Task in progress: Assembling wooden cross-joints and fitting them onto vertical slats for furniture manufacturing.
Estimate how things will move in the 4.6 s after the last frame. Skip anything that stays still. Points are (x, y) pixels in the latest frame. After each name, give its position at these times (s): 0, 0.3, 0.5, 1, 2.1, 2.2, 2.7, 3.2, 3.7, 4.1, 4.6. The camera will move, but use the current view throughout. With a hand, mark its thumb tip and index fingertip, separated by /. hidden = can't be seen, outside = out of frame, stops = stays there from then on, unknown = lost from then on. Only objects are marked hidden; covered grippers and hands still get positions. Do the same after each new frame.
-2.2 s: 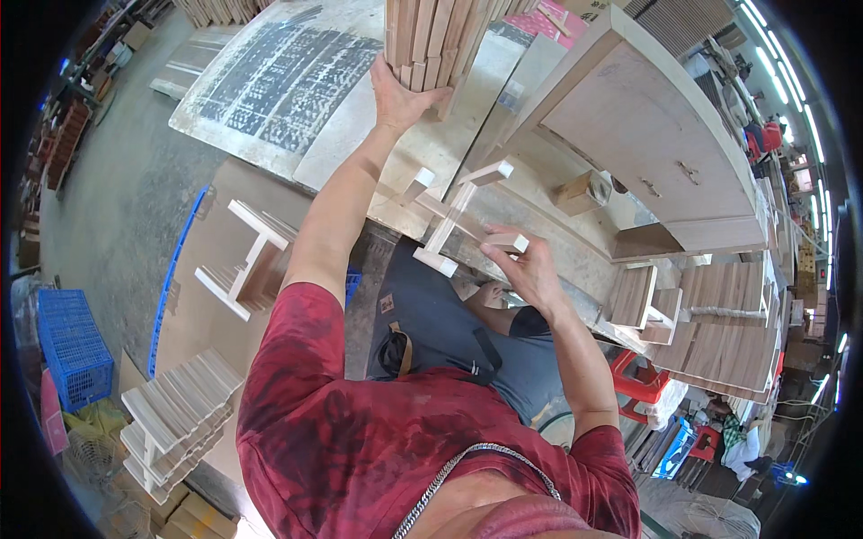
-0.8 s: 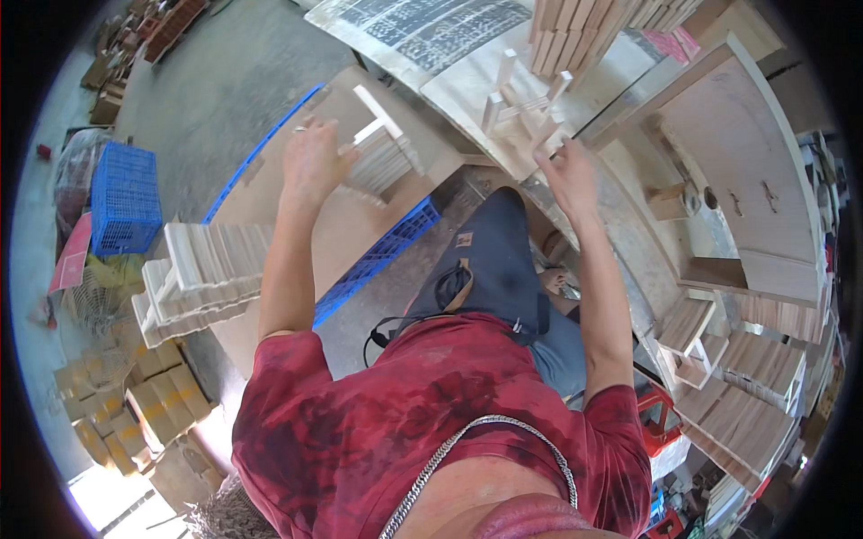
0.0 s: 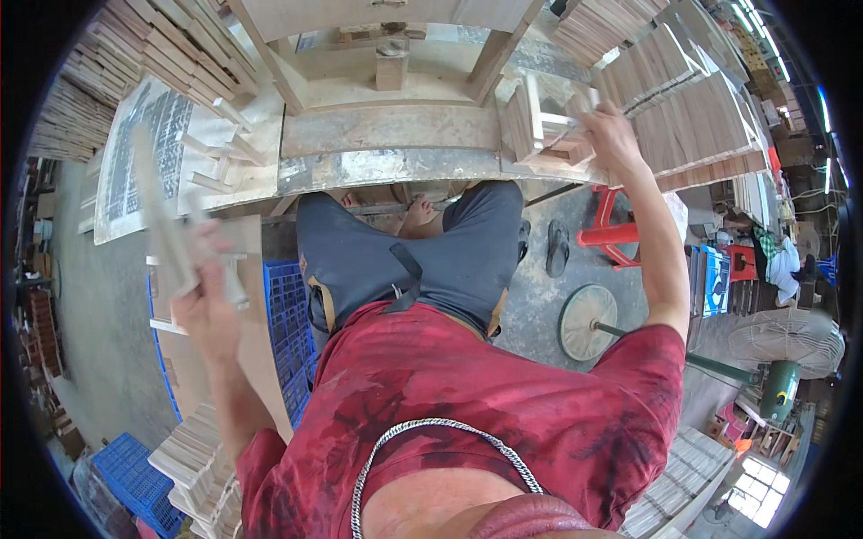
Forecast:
H-shaped wooden frame: (186, 249) (407, 256) (426, 220) (392, 187) (380, 57) (367, 60) (374, 54) (317, 143) (192, 131) (214, 149) (218, 130)
H-shaped wooden frame: (560, 120) (487, 158) (421, 191) (385, 183) (399, 55) (387, 58) (392, 55) (331, 142) (201, 126) (223, 147) (219, 135)
left hand: (211, 258)/(203, 231) (377, 275)/(373, 247) (409, 249)/(404, 229) (384, 204)/(385, 209) (367, 71)/(360, 69) (358, 73)/(354, 69) (360, 66)/(354, 64) (290, 125)/(299, 137) (246, 179)/(204, 170) (245, 184)/(218, 183) (229, 175)/(207, 171)
right hand: (586, 140)/(580, 128) (511, 197)/(512, 175) (440, 225)/(441, 210) (408, 214)/(405, 204) (416, 60)/(426, 56) (410, 62)/(416, 57) (435, 36)/(424, 50) (407, 166)/(371, 156) (221, 92)/(220, 78) (251, 157)/(257, 116) (338, 185)/(341, 140)

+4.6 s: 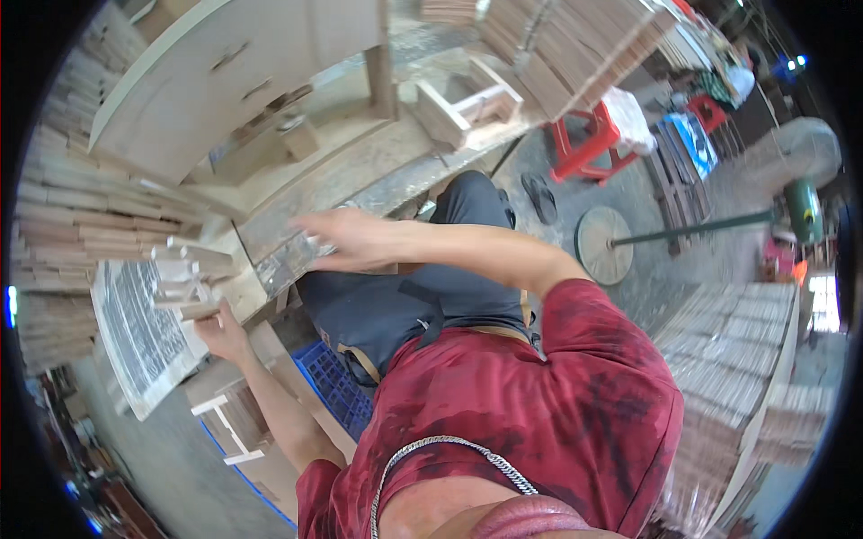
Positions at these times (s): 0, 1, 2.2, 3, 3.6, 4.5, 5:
tall stack of wooden frames: (596, 47) (576, 61) (529, 48) (497, 63) (501, 47) (499, 62) (499, 62)
H-shaped wooden frame: hidden hidden hidden hidden hidden outside (651, 46)
left hand: (221, 301)/(200, 307) (548, 47)/(562, 72) outside/(503, 30) (431, 23)/(463, 51) (424, 24)/(461, 53) (427, 87)/(436, 127) (488, 186)/(481, 175)
right hand: (317, 265)/(296, 225) (597, 70)/(575, 66) (555, 14)/(532, 19) (529, 33)/(505, 33) (528, 31)/(502, 34) outside (637, 54)/(637, 53)

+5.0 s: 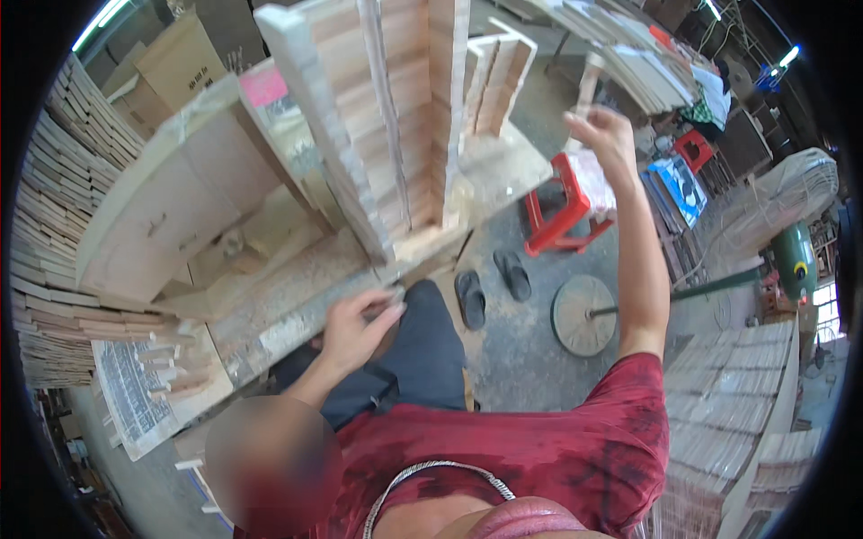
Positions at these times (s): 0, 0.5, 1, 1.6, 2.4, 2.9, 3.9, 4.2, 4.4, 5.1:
H-shaped wooden frame: (585, 102) (474, 266) (437, 290) (432, 297) (359, 339) (335, 332) (318, 344) (317, 352) (309, 351) (267, 346)
left hand: (395, 309)/(392, 295) (472, 300)/(466, 299) (438, 319)/(434, 322) (432, 324)/(431, 326) (355, 371)/(363, 371) (338, 360)/(347, 355) (303, 376)/(322, 371) (304, 379)/(319, 378) (306, 370)/(318, 374) (283, 376)/(269, 367)
right hand: (567, 118)/(569, 115) (476, 276)/(464, 273) (493, 199)/(508, 183) (493, 197)/(501, 184) (396, 342)/(360, 336) (381, 358)/(345, 333) (385, 349)/(340, 348) (356, 349)/(312, 347) (353, 346)/(308, 334) (323, 372)/(286, 347)

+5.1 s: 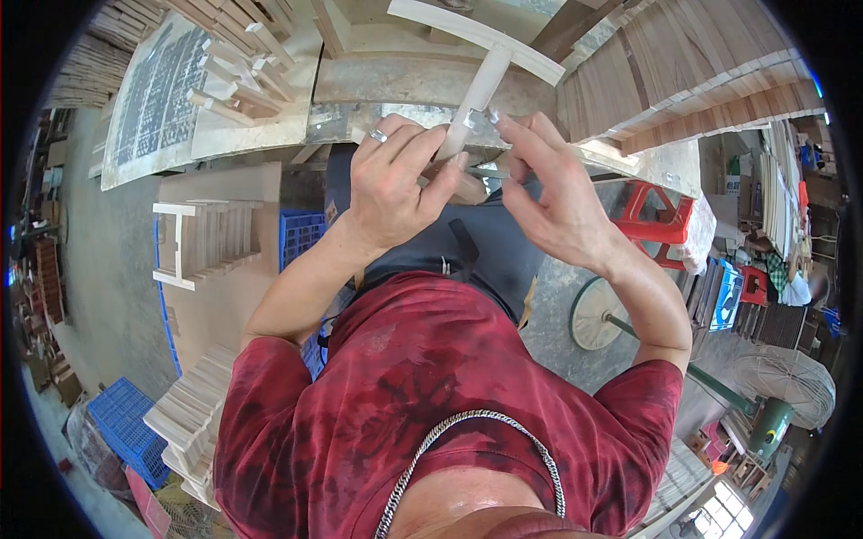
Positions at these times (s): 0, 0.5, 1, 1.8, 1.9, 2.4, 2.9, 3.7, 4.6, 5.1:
H-shaped wooden frame: (472, 112) (453, 125) (463, 125) (428, 132) (467, 100) (482, 95) (456, 157) (464, 96) (461, 7) (437, 31)
H-shaped wooden frame: (178, 245) (178, 245) (178, 245) (178, 245) (178, 246) (155, 265) (455, 152) (461, 91) (446, 7) (427, 31)
left hand: (454, 155)/(451, 134) (438, 151)/(437, 128) (450, 163)/(455, 163) (225, 181)/(224, 179) (173, 232)/(159, 237) (159, 268)/(165, 256) (442, 171)/(442, 180) (423, 117)/(427, 116) (432, 24)/(414, 25) (413, 58)/(396, 58)
right hand: (515, 186)/(495, 130) (539, 182)/(509, 116) (499, 176)/(472, 127) (478, 130)/(474, 101) (508, 126)/(510, 106) (500, 130)/(512, 113) (481, 194)/(493, 164) (480, 128)/(493, 114) (466, 28)/(495, 40) (480, 70)/(490, 70)

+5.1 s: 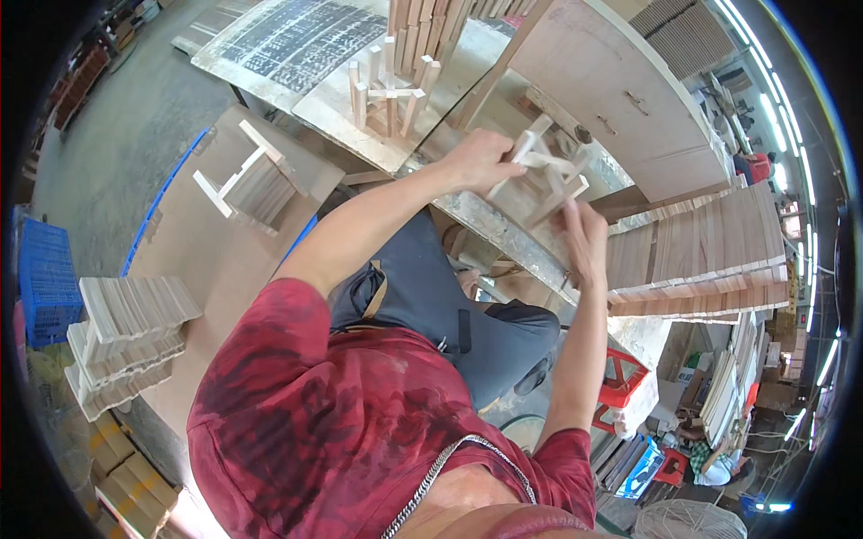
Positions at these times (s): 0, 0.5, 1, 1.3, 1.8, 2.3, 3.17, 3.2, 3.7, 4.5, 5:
H-shaped wooden frame: (550, 164) (506, 108) (452, 58) (397, 64) (403, 68) (399, 88) stops
H-shaped wooden frame: (542, 159) (506, 105) (452, 55) (394, 64) (400, 65) (396, 87) (402, 82) stops
H-shaped wooden frame: hidden hidden hidden hidden hidden hidden (790, 259) (790, 259) (783, 280) (600, 265) (489, 253)
H-shaped wooden frame: (239, 175) (239, 175) (239, 175) (239, 175) (239, 175) (239, 175) (239, 175) (239, 175) (239, 175) (191, 162) (480, 270)
left hand: (518, 170)/(505, 162) (396, 133)/(356, 111) (383, 119)/(364, 104) (381, 124)/(366, 112) (383, 123)/(369, 109) (395, 143)/(368, 97) (384, 130)/(359, 97) (383, 130)/(360, 96) (394, 135)/(365, 95) (201, 174)/(199, 183) (450, 287)/(447, 270)
right hand: (556, 207)/(559, 210) (529, 160)/(540, 134) (494, 90)/(505, 70) (438, 67)/(447, 65) (443, 72)/(446, 72) (456, 83)/(446, 97) (573, 219)/(583, 192) (625, 256)/(638, 233) (783, 298)/(790, 283) (570, 296)/(572, 288) (483, 281)/(478, 275)

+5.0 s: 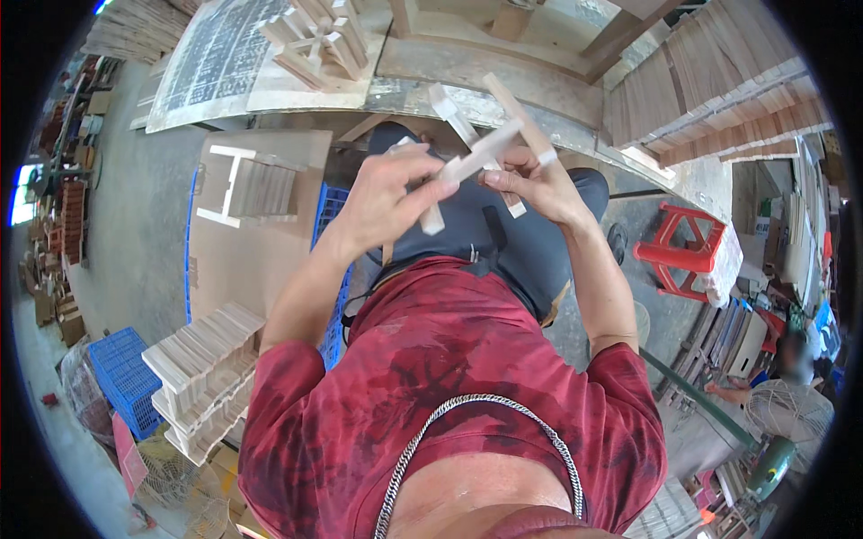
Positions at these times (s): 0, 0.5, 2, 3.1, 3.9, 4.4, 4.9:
H-shaped wooden frame: (472, 139) (507, 129) (527, 6) (417, 40) (285, 19) (301, 42) (305, 23)
H-shaped wooden frame: (471, 160) (505, 136) (507, 3) (411, 40) (281, 21) (296, 44) (299, 21)
left hand: (449, 191)/(440, 176) (482, 145)/(481, 159) (496, 12)/(479, 10) (405, 32)/(409, 52) (338, 75)/(305, 66) (347, 67)/(291, 65) (334, 88)/(307, 73)
right hand: (488, 172)/(484, 168) (513, 158)/(505, 165) (571, 13)/(557, 24) (542, 97)/(517, 77) outside (339, 1)/outside (368, 45)/(379, 4)

